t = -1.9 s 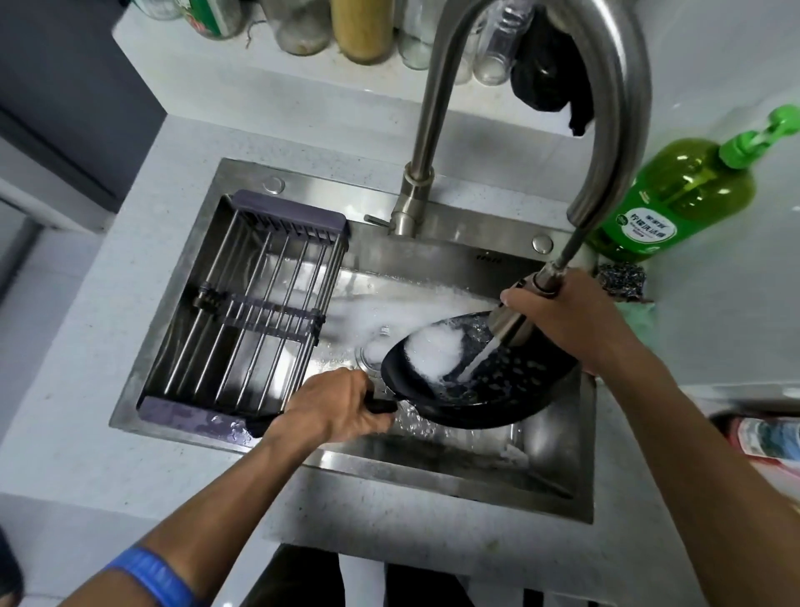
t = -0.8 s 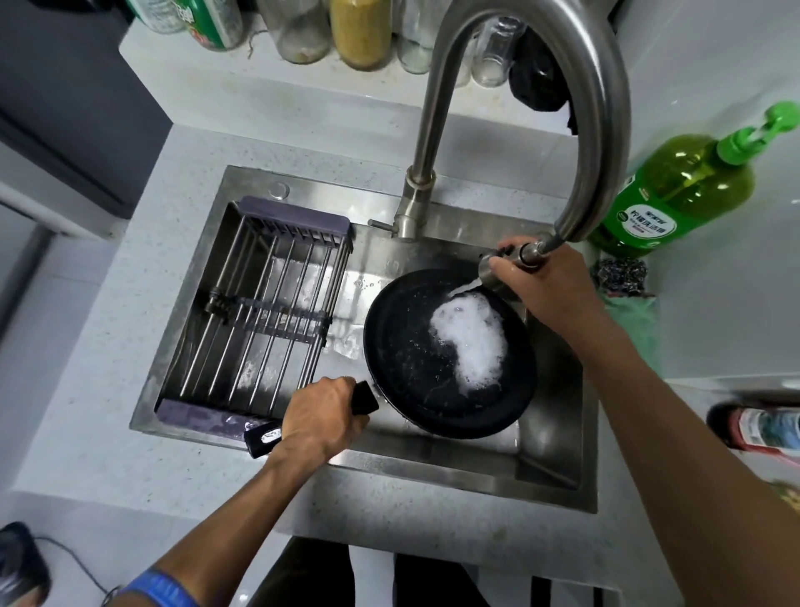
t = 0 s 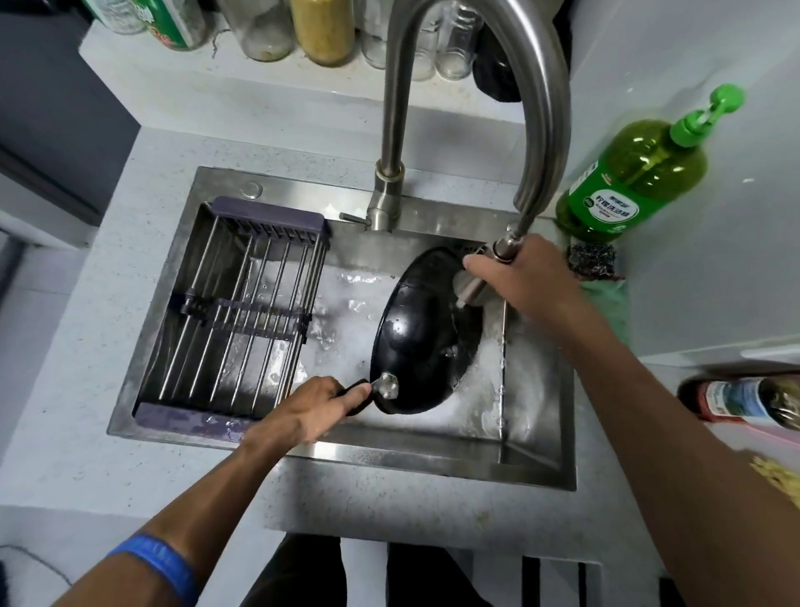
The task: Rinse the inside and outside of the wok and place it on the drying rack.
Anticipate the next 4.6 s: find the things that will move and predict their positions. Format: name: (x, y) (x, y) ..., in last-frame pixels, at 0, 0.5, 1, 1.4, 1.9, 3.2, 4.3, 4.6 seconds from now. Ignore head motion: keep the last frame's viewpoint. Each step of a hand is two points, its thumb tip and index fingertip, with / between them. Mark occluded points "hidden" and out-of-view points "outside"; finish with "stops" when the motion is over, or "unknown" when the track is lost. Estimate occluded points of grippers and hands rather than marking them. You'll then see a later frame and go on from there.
black wok: (425, 332) (438, 332) (445, 340) (445, 348) (443, 339) (430, 340) (407, 328) (419, 336)
steel pull-out faucet spray head: (486, 272) (470, 260) (498, 264) (501, 260) (466, 260) (495, 260) stops
left hand: (375, 387)/(337, 418) (389, 403)/(351, 416) (381, 416)/(355, 414) (330, 400)/(332, 388) (338, 408)/(337, 407) (362, 409)/(338, 398) (341, 405)/(317, 392) (350, 411)/(329, 400)
right hand: (467, 260)/(500, 285) (451, 249)/(481, 274) (473, 247)/(499, 266) (476, 250)/(493, 265) (446, 254)/(467, 281) (392, 365)/(398, 330) (379, 360)/(379, 325) (348, 330)/(360, 291)

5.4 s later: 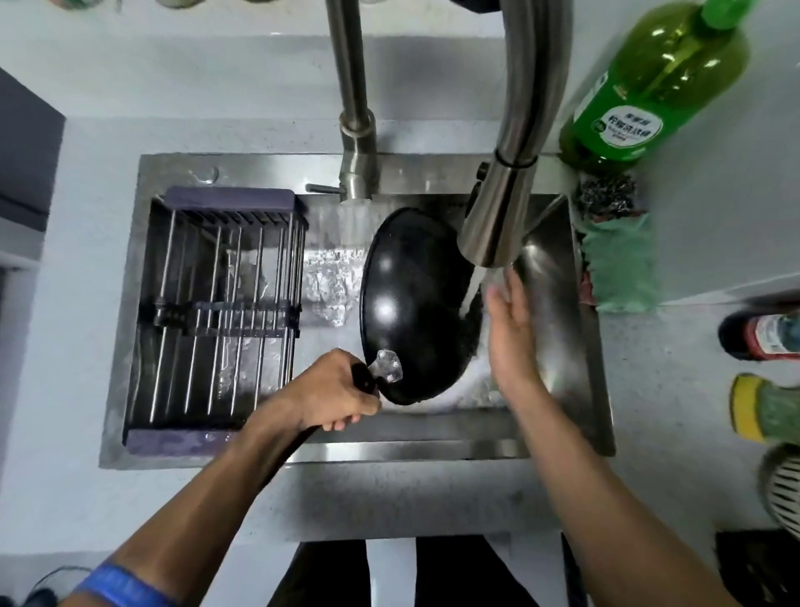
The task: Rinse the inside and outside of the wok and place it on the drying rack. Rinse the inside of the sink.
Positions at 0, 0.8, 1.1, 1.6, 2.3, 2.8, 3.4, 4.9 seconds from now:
black wok: (419, 307) (430, 323) (421, 321) (326, 341) (131, 291) (141, 313) (153, 324) (153, 324)
steel pull-out faucet spray head: (498, 215) (498, 215) (498, 215) (498, 215) (494, 202) (445, 226) (420, 231) (508, 171)
left hand: (376, 406)/(365, 411) (421, 437)/(425, 430) (397, 438)/(394, 429) (282, 484)/(252, 475) (144, 435)/(120, 443) (164, 437)/(137, 442) (288, 402)/(298, 374) (315, 466)/(308, 432)
right hand: (485, 288)/(499, 269) (492, 335)/(502, 310) (513, 333)/(486, 325) (466, 341)/(458, 346) (474, 243)/(471, 228) (412, 249)/(431, 227) (378, 248)/(397, 236) (487, 172)/(496, 190)

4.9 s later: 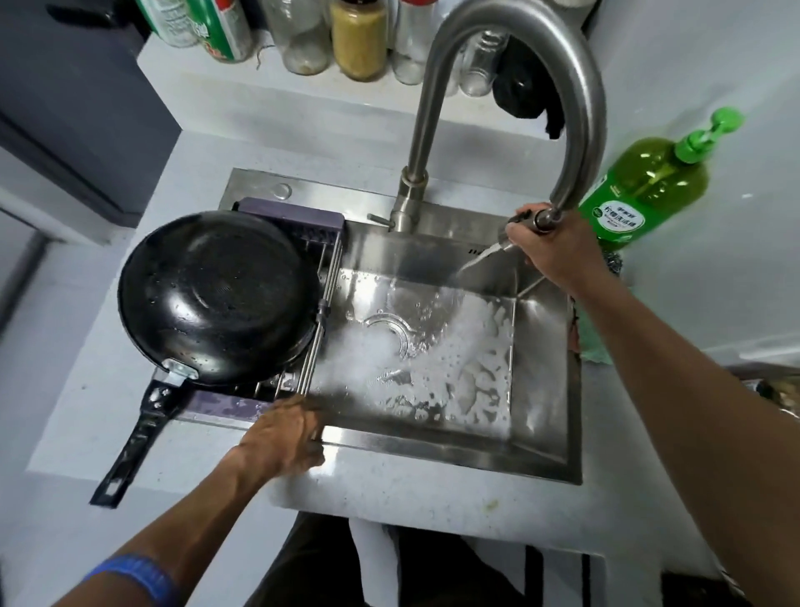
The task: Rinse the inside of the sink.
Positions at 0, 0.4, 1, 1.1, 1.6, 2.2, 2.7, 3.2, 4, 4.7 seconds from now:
steel pull-out faucet spray head: (525, 230) (543, 241) (549, 265) (547, 272) (532, 309) (430, 297) (432, 294) (435, 297) (425, 304) (403, 257)
left hand: (325, 443)/(322, 416) (324, 457)/(286, 383) (327, 456)/(250, 392) (326, 457)/(247, 394) (330, 457)/(239, 403) (293, 452)/(232, 399) (291, 451)/(221, 393) stops
right hand: (510, 228)/(514, 242) (528, 240)/(540, 256) (527, 257)/(557, 257) (527, 266)/(555, 264) (503, 303)/(526, 311) (413, 291)/(422, 310) (415, 291)/(422, 307) (419, 292)/(423, 304) (408, 298)/(409, 307) (395, 251)/(391, 237)

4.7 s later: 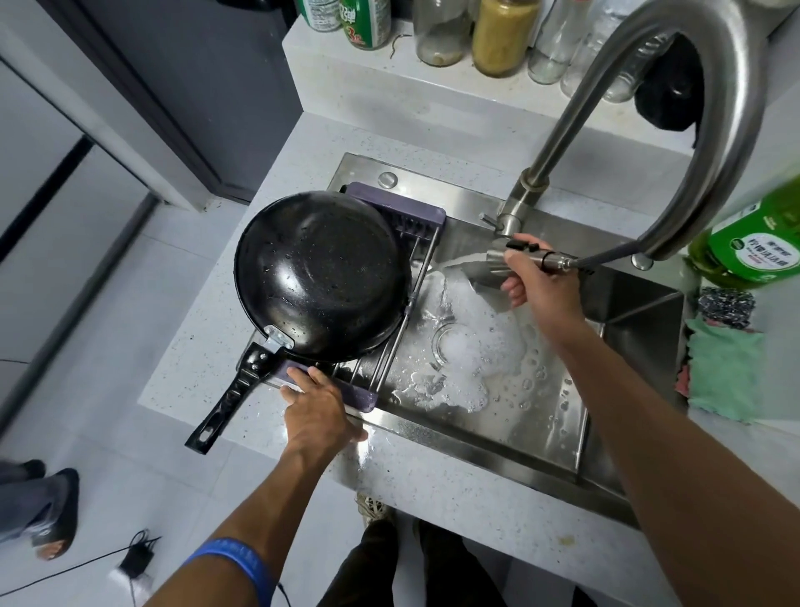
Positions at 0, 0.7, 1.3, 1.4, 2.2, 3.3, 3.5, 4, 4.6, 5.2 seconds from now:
steel pull-out faucet spray head: (515, 262) (592, 281) (623, 324) (622, 332) (545, 354) (518, 315) (520, 313) (516, 317) (519, 312) (521, 287)
right hand: (511, 255)/(508, 240) (574, 286)/(575, 279) (598, 329)/(629, 325) (596, 338)/(633, 332) (526, 351)/(533, 367) (499, 312)/(502, 318) (501, 313)/(503, 318) (503, 313)/(502, 318) (502, 312)/(503, 315) (506, 287)/(506, 278)

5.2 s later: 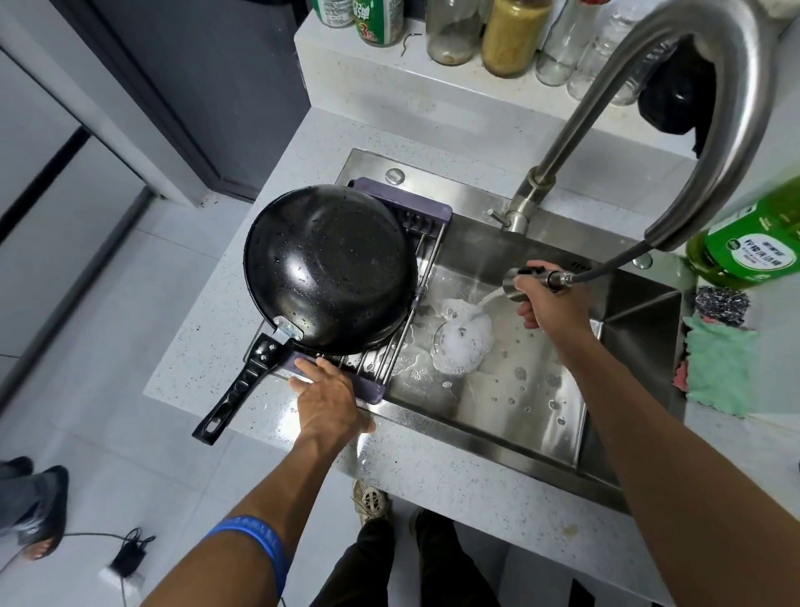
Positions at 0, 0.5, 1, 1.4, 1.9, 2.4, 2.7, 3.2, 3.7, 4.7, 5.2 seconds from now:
steel pull-out faucet spray head: (530, 282) (478, 231) (494, 249) (608, 279) (642, 319) (583, 353) (522, 343) (477, 293) (489, 244) (606, 283) (615, 314)
right hand: (515, 282)/(515, 272) (457, 233)/(467, 211) (479, 254)/(485, 234) (589, 286)/(591, 278) (622, 322)/(642, 327) (565, 348)/(579, 365) (498, 333)/(496, 344) (463, 286)/(456, 299) (478, 240)/(479, 240) (585, 286)/(588, 284) (592, 321)/(598, 329)

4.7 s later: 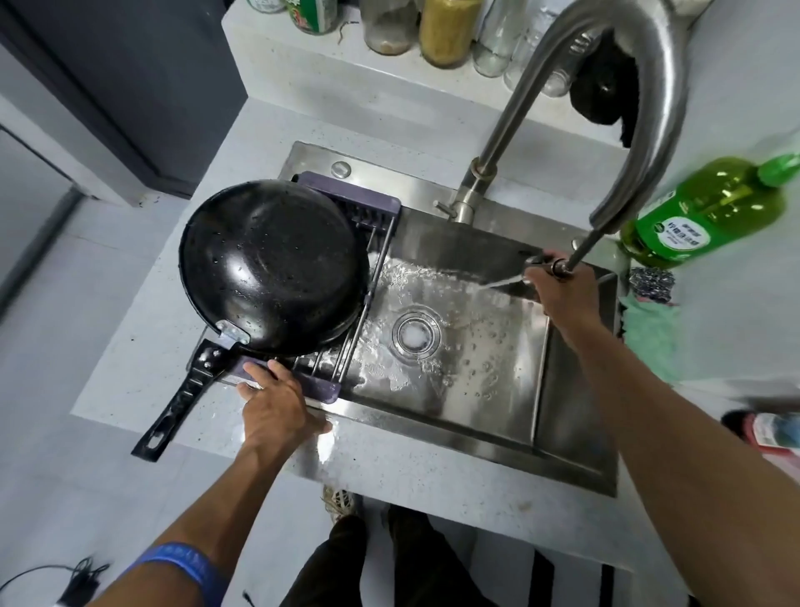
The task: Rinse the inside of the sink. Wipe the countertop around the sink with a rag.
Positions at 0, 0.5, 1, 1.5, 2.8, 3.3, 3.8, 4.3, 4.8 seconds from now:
steel pull-out faucet spray head: (548, 269) (557, 298) (486, 301) (484, 297) (479, 299) (498, 303) (564, 255) stops
green and pink rag: (651, 335) (651, 335) (651, 335) (651, 335) (651, 335) (651, 335) (651, 335) (647, 339) (503, 321)
left hand: (332, 422)/(269, 357) (334, 425)/(271, 358) (332, 423)/(268, 358) (330, 424)/(268, 357) (330, 426)/(269, 357) (331, 424)/(272, 364) (442, 416)/(435, 386) (484, 408)/(490, 403) (490, 309)/(503, 317)
right hand: (528, 273)/(531, 270) (536, 306)/(541, 314) (472, 303)/(473, 302) (467, 297)/(467, 300) (464, 297)/(465, 299) (478, 306)/(483, 310) (592, 287)/(586, 283) (612, 353)/(613, 366) (505, 322)/(503, 321)

